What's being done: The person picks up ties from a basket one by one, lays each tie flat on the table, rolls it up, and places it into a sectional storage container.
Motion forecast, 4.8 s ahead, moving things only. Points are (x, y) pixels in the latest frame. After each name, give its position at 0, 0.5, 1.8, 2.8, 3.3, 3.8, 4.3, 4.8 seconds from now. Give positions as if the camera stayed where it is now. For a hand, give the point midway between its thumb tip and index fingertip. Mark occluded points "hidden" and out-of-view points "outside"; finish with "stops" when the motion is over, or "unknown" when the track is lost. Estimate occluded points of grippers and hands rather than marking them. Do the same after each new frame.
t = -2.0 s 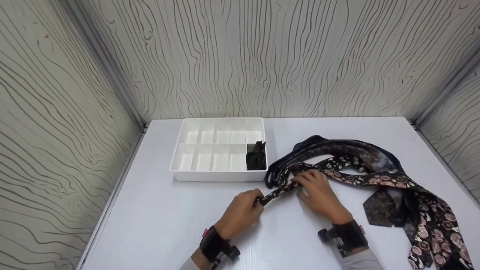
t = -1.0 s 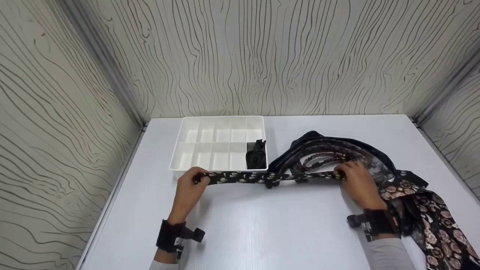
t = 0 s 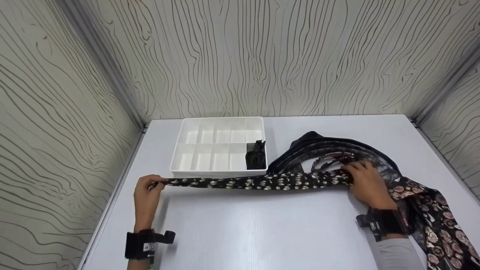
black tie with small white flowers: (266, 182) (259, 186) (252, 193) (251, 195) (271, 199) (283, 200) stops
left hand: (170, 188) (156, 193) (137, 199) (131, 202) (154, 201) (176, 200) (192, 198) (204, 196)
right hand: (355, 181) (347, 190) (343, 196) (341, 186) (381, 188) (386, 186) (298, 211) (298, 211)

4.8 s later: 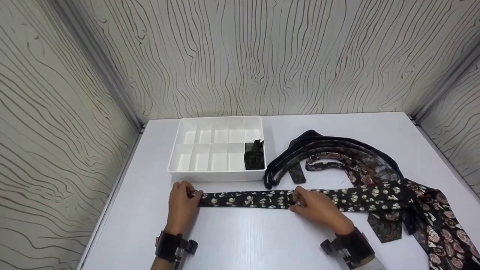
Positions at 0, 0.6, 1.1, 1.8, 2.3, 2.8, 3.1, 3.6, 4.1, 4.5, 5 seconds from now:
black tie with small white flowers: (285, 200) (285, 199) (285, 199) (308, 200) (310, 200) (310, 200) (312, 201) (313, 202) stops
left hand: (202, 197) (214, 199) (218, 201) (230, 202) (230, 207) (234, 212) (237, 212) (242, 214) (245, 214) (246, 217) (250, 221)
right hand: (297, 211) (297, 211) (296, 211) (234, 202) (231, 207) (235, 210) (240, 211) (243, 213) (245, 214) (247, 216) (250, 218)

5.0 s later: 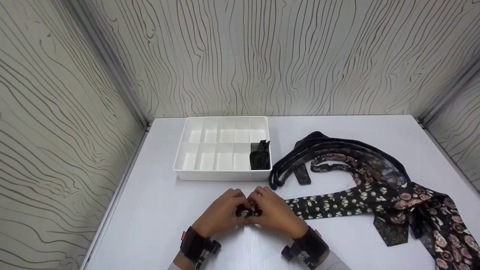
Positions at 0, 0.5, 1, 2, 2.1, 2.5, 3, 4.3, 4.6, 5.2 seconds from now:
black tie with small white flowers: (317, 206) (315, 208) (312, 208) (309, 211) (307, 212) (305, 212) (288, 198) (290, 202) (290, 202) (292, 205)
left hand: (255, 221) (254, 222) (257, 223) (260, 225) (259, 225) (262, 226) (259, 225) (261, 222) (262, 223) (265, 224)
right hand: (254, 218) (255, 220) (255, 221) (260, 224) stops

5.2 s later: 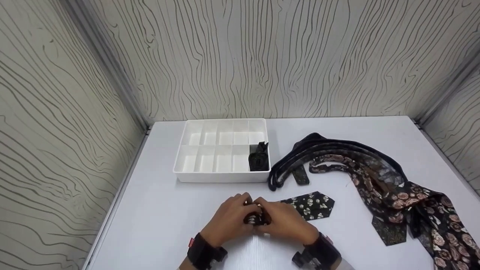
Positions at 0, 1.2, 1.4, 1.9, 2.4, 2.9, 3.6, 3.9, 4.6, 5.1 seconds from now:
black tie with small white flowers: (291, 205) (258, 218) (260, 218) (259, 218) (262, 218) (261, 219) (263, 221) (263, 221) (263, 217) (254, 204)
left hand: (264, 225) (264, 225) (263, 224) (266, 225) (267, 224) (268, 226) (270, 229) (271, 229) (269, 214) (263, 208)
right hand: (261, 224) (264, 225) (265, 226) (265, 226) (265, 227) (267, 227) (267, 228) (268, 227) (271, 222) (270, 207)

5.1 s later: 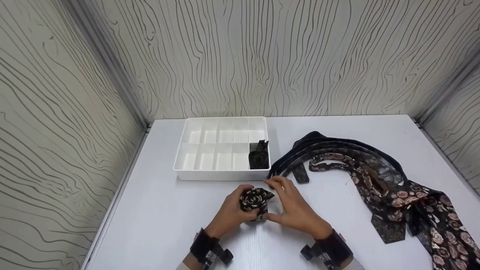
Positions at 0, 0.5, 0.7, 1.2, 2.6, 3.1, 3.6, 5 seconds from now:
black tie with small white flowers: (254, 202) (254, 202) (244, 186) (236, 150) (242, 155) stops
brown and gray floral tie: (362, 154) (362, 154) (362, 154) (362, 154) (362, 154) (362, 154) (361, 154) (300, 163)
left hand: (263, 206) (262, 209) (253, 193) (242, 156) (249, 162) (244, 164) (284, 187) (220, 162)
right hand: (270, 205) (267, 207) (271, 188) (271, 168) (271, 169) (280, 169) (289, 187) (363, 173)

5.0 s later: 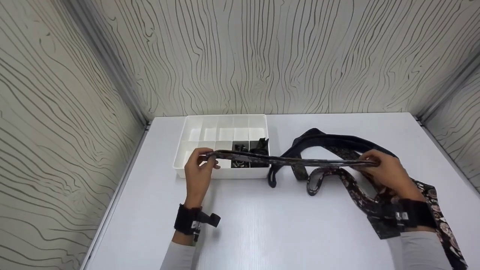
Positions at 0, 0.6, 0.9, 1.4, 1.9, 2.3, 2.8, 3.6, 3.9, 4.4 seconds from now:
brown and gray floral tie: (300, 161) (299, 178) (300, 164) (297, 169) (291, 215) (292, 213) (289, 212) (297, 212) (298, 213) (312, 212)
left hand: (219, 160) (206, 162) (204, 162) (188, 172) (174, 197) (174, 203) (174, 206) (197, 206) (200, 205) (213, 207)
right hand: (363, 171) (370, 201) (386, 171) (385, 170) (382, 223) (386, 225) (379, 213) (315, 225) (313, 225) (256, 223)

